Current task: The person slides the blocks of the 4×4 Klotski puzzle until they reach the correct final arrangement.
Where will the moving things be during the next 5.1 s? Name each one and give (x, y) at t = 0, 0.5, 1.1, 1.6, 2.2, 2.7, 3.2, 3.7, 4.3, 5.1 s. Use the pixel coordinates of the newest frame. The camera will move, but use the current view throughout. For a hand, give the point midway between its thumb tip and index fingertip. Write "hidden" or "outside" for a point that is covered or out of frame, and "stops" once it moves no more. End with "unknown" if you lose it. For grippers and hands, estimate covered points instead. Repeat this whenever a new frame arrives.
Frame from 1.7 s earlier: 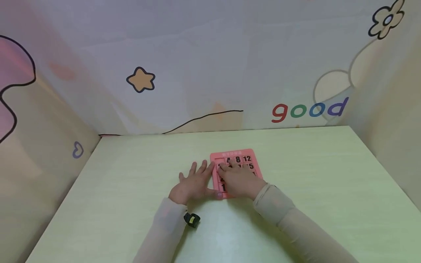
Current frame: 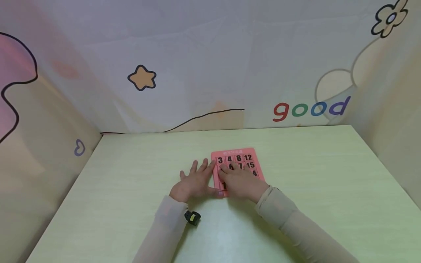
pink number 1 tile: (224, 186) (224, 186) (224, 183) (223, 176) stops
pink number 5 tile: hidden hidden (235, 183) (235, 184) (235, 184) (233, 185) (225, 186) stops
pink number 9 tile: hidden hidden hidden hidden (246, 183) (246, 183) (245, 183) (245, 183) (235, 184) (235, 184)
right hand: (221, 178) (230, 189) (230, 189) (228, 184) (238, 189) (235, 189) (229, 190) (247, 188) (239, 190) (247, 192)

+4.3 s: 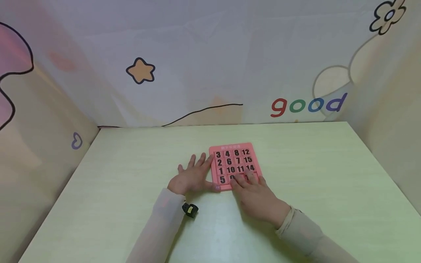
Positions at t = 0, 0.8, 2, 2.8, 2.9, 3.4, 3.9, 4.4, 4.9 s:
pink number 13 tile: (252, 177) (250, 177) (243, 177) stops
pink number 14 tile: (250, 168) (250, 168) (250, 168) (253, 176) stops
right hand: (237, 185) (245, 186) (246, 176) (254, 181) (254, 179) (247, 165) (247, 174) (241, 160) (244, 170)

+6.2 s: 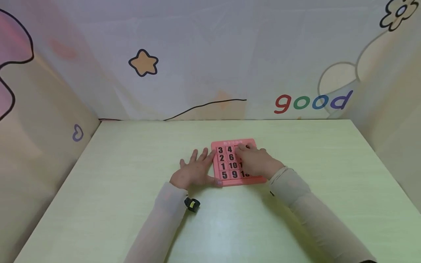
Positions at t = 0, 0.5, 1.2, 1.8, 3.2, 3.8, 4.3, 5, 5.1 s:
pink number 2 tile: (222, 158) (222, 158) (222, 158) (222, 158) (220, 149) stops
pink number 1 tile: (223, 167) (223, 167) (223, 167) (223, 167) (223, 167) (223, 166) (222, 158) stops
right hand: (238, 154) (234, 155) (226, 154) (236, 155) (223, 157) (226, 173) (224, 168) (233, 177) (233, 180)

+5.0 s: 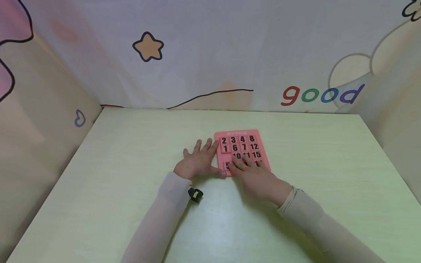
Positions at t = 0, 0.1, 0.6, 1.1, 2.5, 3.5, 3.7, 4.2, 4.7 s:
pink number 5 tile: (228, 166) (228, 166) (228, 164) (226, 156) stops
pink number 9 tile: (239, 166) (239, 166) (239, 166) hidden (228, 164) stops
right hand: (236, 170) (237, 172) (236, 174) (234, 167) (235, 172) (234, 174) (240, 171) (248, 172) (240, 173)

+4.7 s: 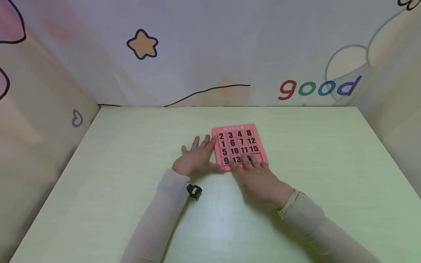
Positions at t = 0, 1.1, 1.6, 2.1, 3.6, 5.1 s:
pink number 15 tile: (254, 148) (255, 149) (257, 157) hidden hidden hidden
right hand: (237, 169) (246, 157) (249, 165) (238, 152) unknown

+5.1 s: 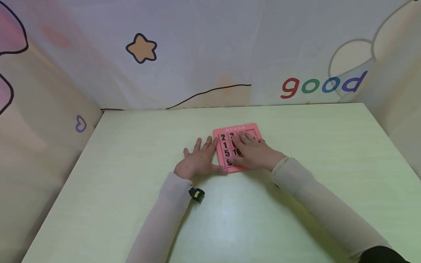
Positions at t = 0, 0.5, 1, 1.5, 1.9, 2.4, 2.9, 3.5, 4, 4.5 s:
pink number 3 tile: (232, 136) (232, 136) (232, 136) (234, 136) (241, 134) stops
pink number 2 tile: (223, 137) (223, 137) (223, 137) (223, 137) (223, 137) (223, 137) (230, 136) stops
pink number 4 tile: (242, 134) (250, 133) stops
right hand: (233, 147) (240, 144) (231, 145) (229, 145) (237, 144) (226, 144) (231, 144) (231, 152) (223, 156) (222, 150)

